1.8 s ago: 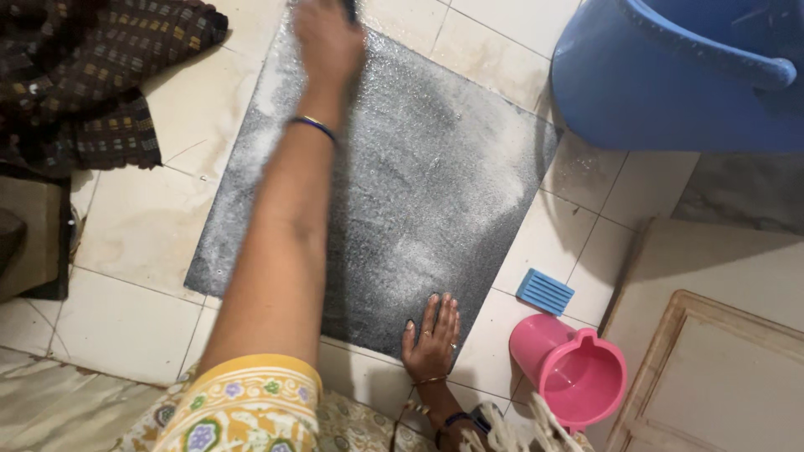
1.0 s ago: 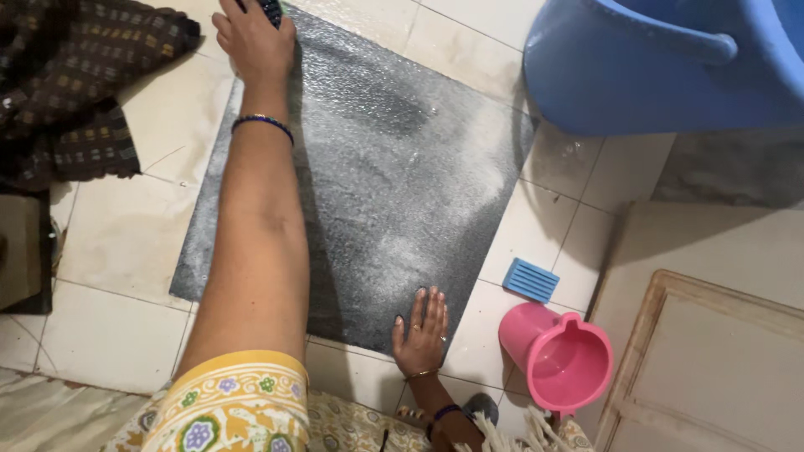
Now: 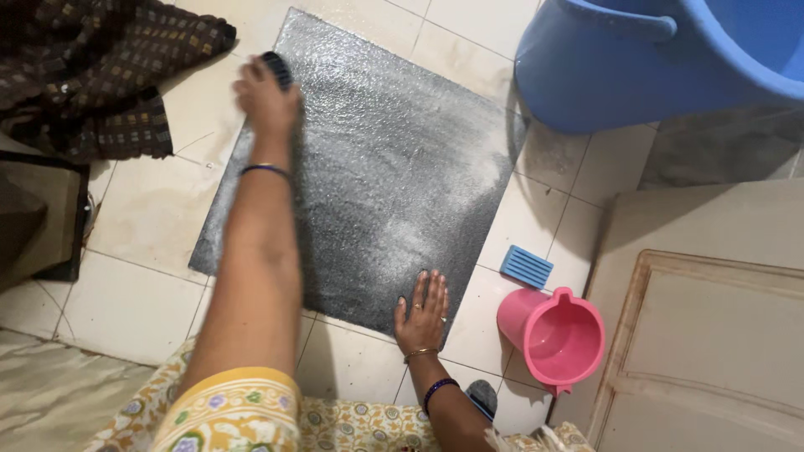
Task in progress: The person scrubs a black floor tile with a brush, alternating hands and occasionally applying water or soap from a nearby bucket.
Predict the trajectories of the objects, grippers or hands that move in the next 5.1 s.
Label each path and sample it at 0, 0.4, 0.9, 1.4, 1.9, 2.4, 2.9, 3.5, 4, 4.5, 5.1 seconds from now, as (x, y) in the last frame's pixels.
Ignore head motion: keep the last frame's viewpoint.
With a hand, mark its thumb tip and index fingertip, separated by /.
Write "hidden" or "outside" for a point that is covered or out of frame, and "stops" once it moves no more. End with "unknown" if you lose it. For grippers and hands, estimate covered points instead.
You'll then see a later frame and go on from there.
black oval scrub brush with green bristles: (271, 78) (423, 153) (256, 108) (434, 210) (266, 163) (387, 228) (281, 199) (280, 223) (354, 272) (218, 223) (409, 246)
left hand: (297, 88)/(250, 57) (438, 167)/(423, 123) (282, 114)/(235, 87) (448, 223)/(436, 182) (290, 171)/(247, 141) (402, 246)/(387, 203) (304, 205)/(263, 179) (302, 230)/(264, 202) (374, 280)/(342, 253) (242, 223)/(194, 208) (422, 258)/(404, 219)

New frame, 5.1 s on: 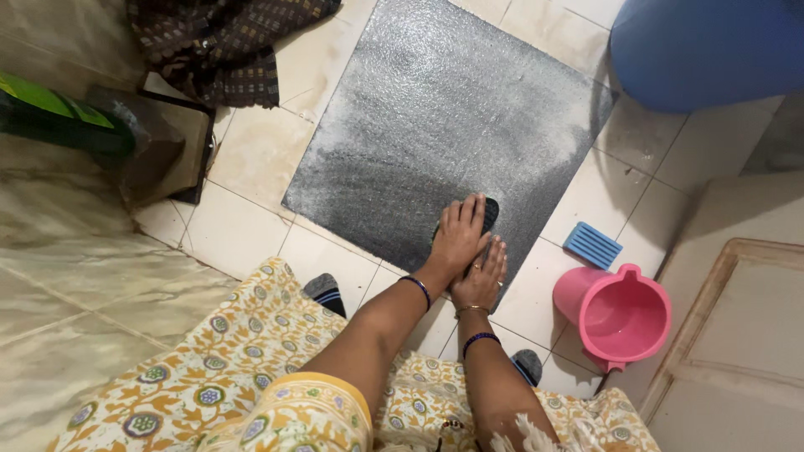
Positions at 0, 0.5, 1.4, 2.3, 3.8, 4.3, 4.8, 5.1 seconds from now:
black oval scrub brush with green bristles: (474, 218) (344, 134) (362, 102) (387, 55) (473, 24) (368, 74) (337, 136) (374, 62)
left hand: (484, 232)/(472, 192) (367, 138)/(332, 113) (380, 109)/(347, 82) (407, 69)/(374, 37) (486, 38)/(468, 14) (387, 88)/(362, 53) (356, 152)/(328, 124) (389, 85)/(364, 50)

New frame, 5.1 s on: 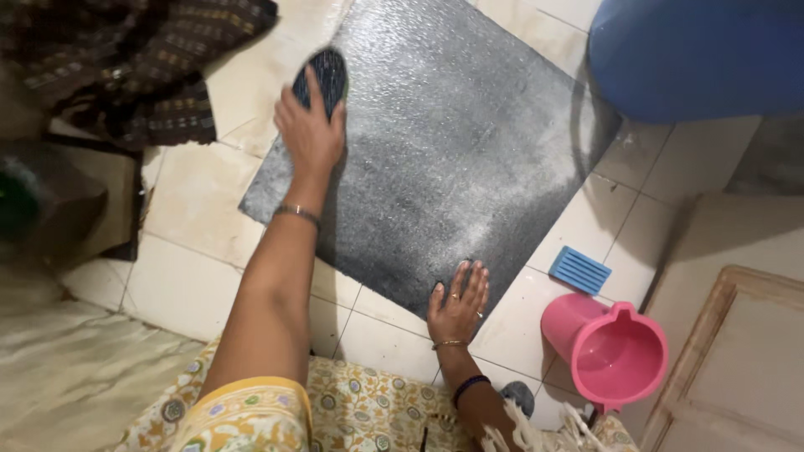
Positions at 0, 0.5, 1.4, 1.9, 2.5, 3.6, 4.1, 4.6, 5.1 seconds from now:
black oval scrub brush with green bristles: (319, 84) (337, 48) (298, 186) (292, 171) (325, 144) (310, 129) (345, 20) (349, 23) (332, 118)
left hand: (341, 106)/(306, 70) (354, 73)/(331, 21) (355, 271)/(360, 218) (362, 277)/(373, 235) stops
right hand: (439, 287)/(464, 263) (439, 286)/(464, 263) (382, 244)/(390, 211) (300, 198)/(269, 172) (326, 169)/(306, 131) (307, 161)/(280, 122) (327, 49)/outside (330, 69)/(331, 29) (325, 150)/(313, 108)

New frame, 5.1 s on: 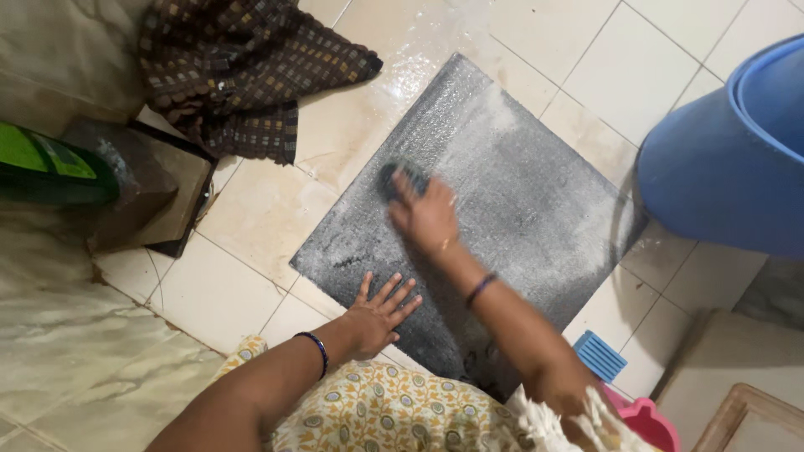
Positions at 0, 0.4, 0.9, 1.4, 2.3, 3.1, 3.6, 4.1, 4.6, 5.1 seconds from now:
black oval scrub brush with green bristles: (406, 183) (463, 119) (439, 184) (515, 105) (457, 126) (380, 211) (466, 83) (408, 143) (430, 129) (458, 104)
right hand: (394, 209)/(396, 172) (444, 137)/(463, 122) (424, 207)/(431, 173) (491, 129)/(500, 100) (444, 151)/(441, 119) (374, 235)/(368, 203) (440, 103)/(462, 81) (406, 166)/(410, 138) (415, 156)/(419, 118) (440, 121)/(469, 115)

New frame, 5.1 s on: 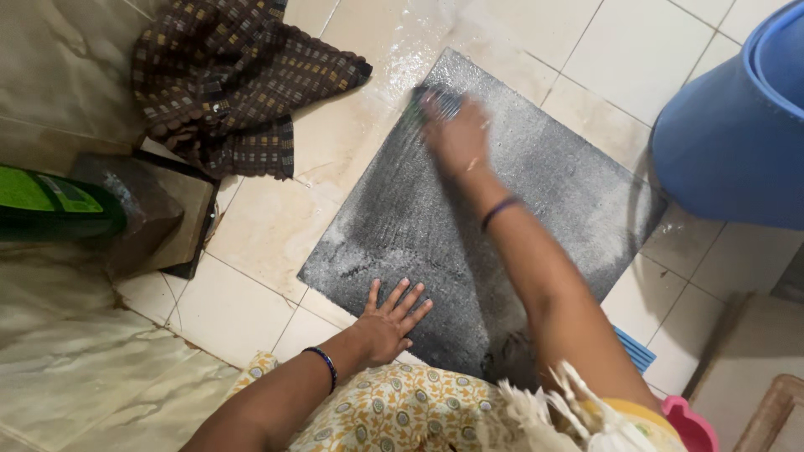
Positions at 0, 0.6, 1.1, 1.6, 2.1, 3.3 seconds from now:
black oval scrub brush with green bristles: (442, 105) (376, 228) (464, 104) (416, 182) (468, 133) (515, 101)
right hand: (424, 125)/(455, 115) (372, 253)/(361, 221) (447, 135)/(444, 103) (400, 207)/(398, 172) (454, 151)/(465, 150) (492, 127)/(499, 95)

